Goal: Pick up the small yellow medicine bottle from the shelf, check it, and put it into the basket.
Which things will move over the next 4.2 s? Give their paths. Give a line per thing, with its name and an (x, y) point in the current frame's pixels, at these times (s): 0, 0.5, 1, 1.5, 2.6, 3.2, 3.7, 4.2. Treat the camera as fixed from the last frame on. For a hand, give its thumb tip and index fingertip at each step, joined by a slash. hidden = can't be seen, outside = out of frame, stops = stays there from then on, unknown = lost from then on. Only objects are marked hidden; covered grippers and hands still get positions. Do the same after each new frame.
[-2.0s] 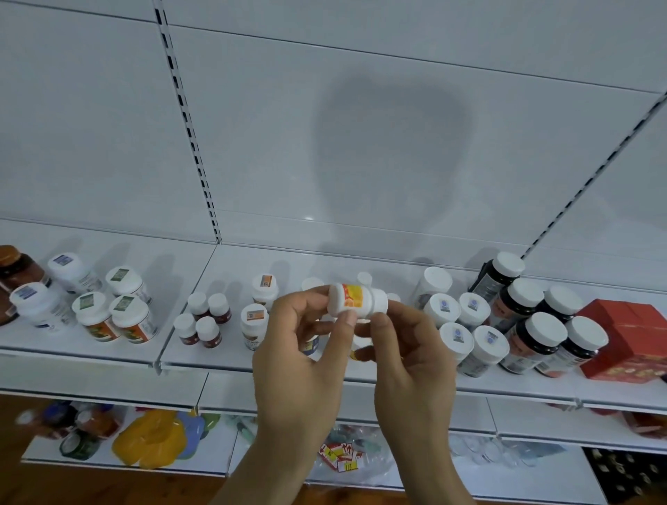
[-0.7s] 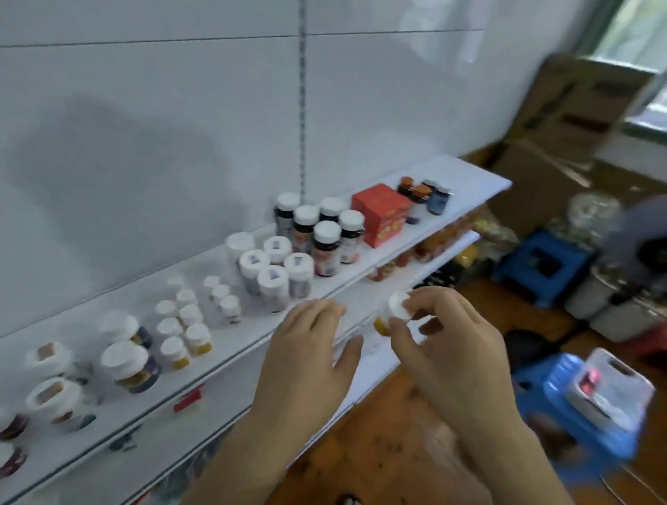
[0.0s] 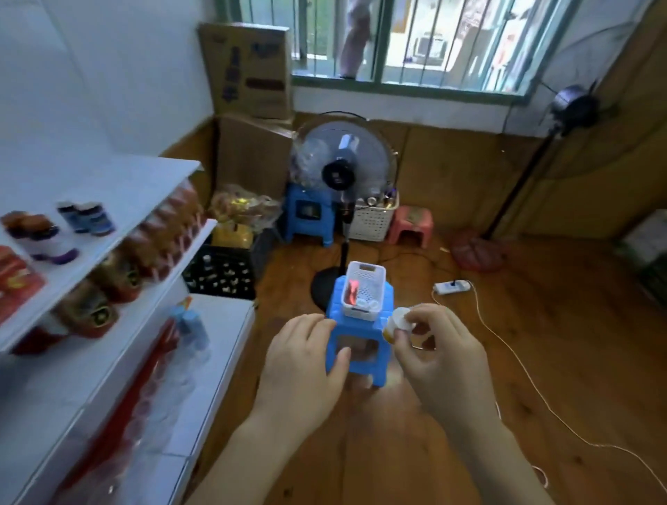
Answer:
small yellow-label medicine bottle: (398, 325) (399, 260) (377, 274) (367, 302) (369, 233) hidden hidden hidden
left hand: (345, 352)/(332, 325) (368, 272)/(361, 259) (363, 267)/(356, 261) (359, 287)/(351, 280) (333, 215)/(321, 205) (193, 245)/(149, 249) outside outside
right hand: (398, 335)/(406, 323) (398, 261)/(401, 249) (380, 276)/(379, 268) (370, 295)/(368, 294) (351, 207)/(354, 199) (218, 216)/(194, 200) outside outside

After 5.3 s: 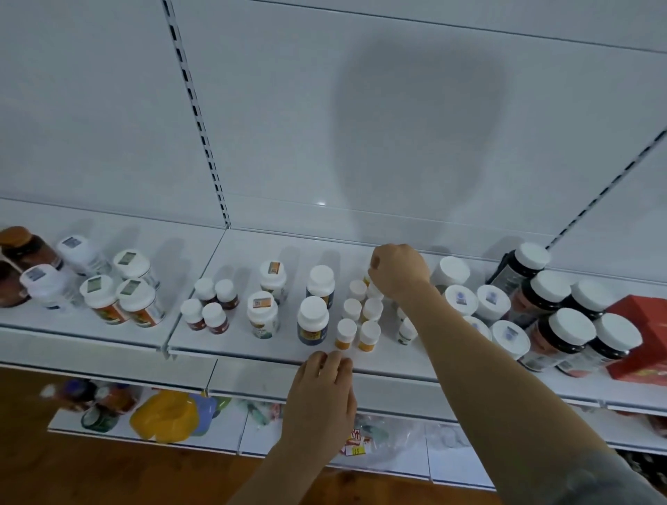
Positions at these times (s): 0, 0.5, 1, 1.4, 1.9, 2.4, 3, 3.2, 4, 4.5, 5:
small yellow-label medicine bottle: (370, 276) (408, 285) (476, 324) (468, 318) (392, 293) (402, 293) (420, 285) (422, 289) (406, 275) (414, 271) (426, 267)
left hand: (353, 402)/(349, 372) (378, 303)/(381, 293) (435, 328)/(431, 306) (429, 318)/(424, 310) (367, 297)/(370, 282) (372, 295)/(378, 283) (386, 282)/(389, 273) (387, 284)/(393, 277) (378, 282)/(375, 267) (370, 273)/(384, 268) (400, 271)/(391, 259)
right hand: (381, 264)/(379, 268) (430, 281)/(430, 277) (461, 306)/(473, 309) (443, 319)/(459, 307) (417, 300)/(411, 289) (432, 290)/(423, 287) (433, 288)/(433, 286) (435, 283)/(435, 283) (402, 288)/(413, 277) (409, 288)/(435, 267) (431, 282)/(437, 266)

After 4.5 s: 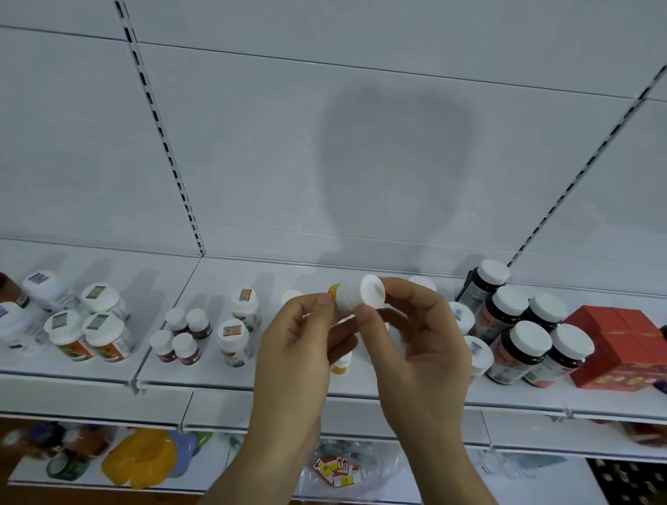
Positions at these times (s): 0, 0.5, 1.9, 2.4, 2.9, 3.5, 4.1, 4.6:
small yellow-label medicine bottle: (356, 295) (364, 292) (624, 485) hidden hidden outside outside outside
left hand: (326, 297)/(341, 292) (350, 295)/(341, 284) (518, 458)/(497, 407) outside outside outside outside outside
right hand: (361, 311)/(379, 290) (383, 303)/(385, 288) (596, 478)/(615, 471) unknown

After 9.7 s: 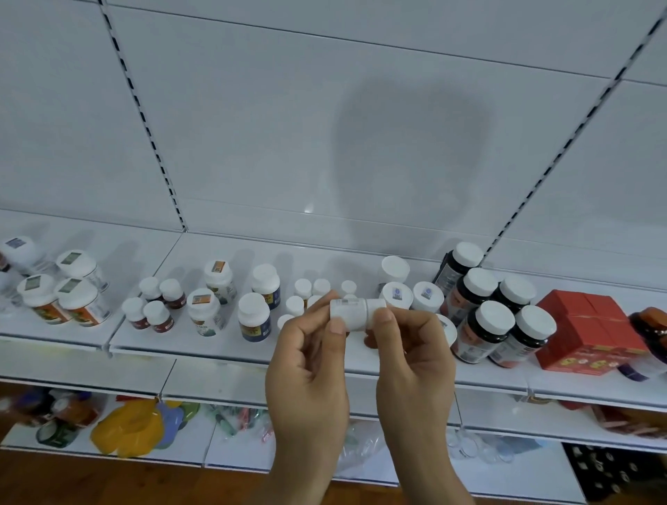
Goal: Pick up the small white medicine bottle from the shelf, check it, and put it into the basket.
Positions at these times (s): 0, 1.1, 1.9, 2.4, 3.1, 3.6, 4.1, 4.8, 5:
small white bottle with green label: (357, 313) (354, 312) (365, 319) (360, 316) (353, 325) (352, 325) (345, 332) stops
left hand: (336, 321)/(334, 301) (333, 319)/(334, 301) (335, 320)/(354, 308) (378, 324)/(352, 299) (362, 342)/(339, 314) (354, 365)/(337, 346) (336, 385)/(330, 368) (338, 380)/(332, 368) (342, 385)/(336, 371)
right hand: (387, 313)/(381, 315) (376, 308)/(376, 312) (361, 328)/(383, 308) (380, 331)/(376, 314) (377, 319)/(368, 310) (365, 324)/(367, 325) (359, 325)/(361, 336) (365, 326)/(366, 327) (356, 306)/(359, 314)

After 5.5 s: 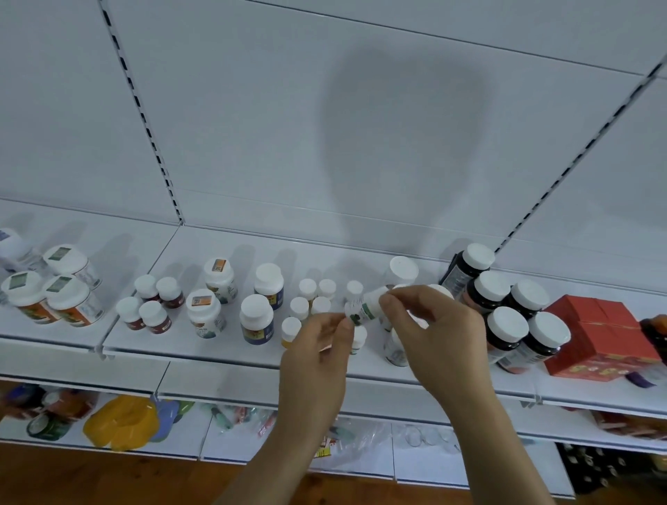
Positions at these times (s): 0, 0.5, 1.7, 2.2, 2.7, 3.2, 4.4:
small white bottle with green label: (368, 306) (385, 303) (379, 307) (378, 305) (379, 304) (392, 317) (407, 324)
left hand: (346, 317)/(350, 316) (356, 307)/(360, 307) (350, 306)/(355, 294) (353, 313)/(353, 302) (344, 310)/(355, 304) (357, 317)/(389, 312) (403, 341)/(373, 298)
right hand: (388, 298)/(384, 301) (402, 313)/(402, 299) (400, 309)/(401, 304) (395, 306)/(395, 306) (389, 301)/(402, 304) (377, 320)/(405, 308) (420, 319)/(416, 309)

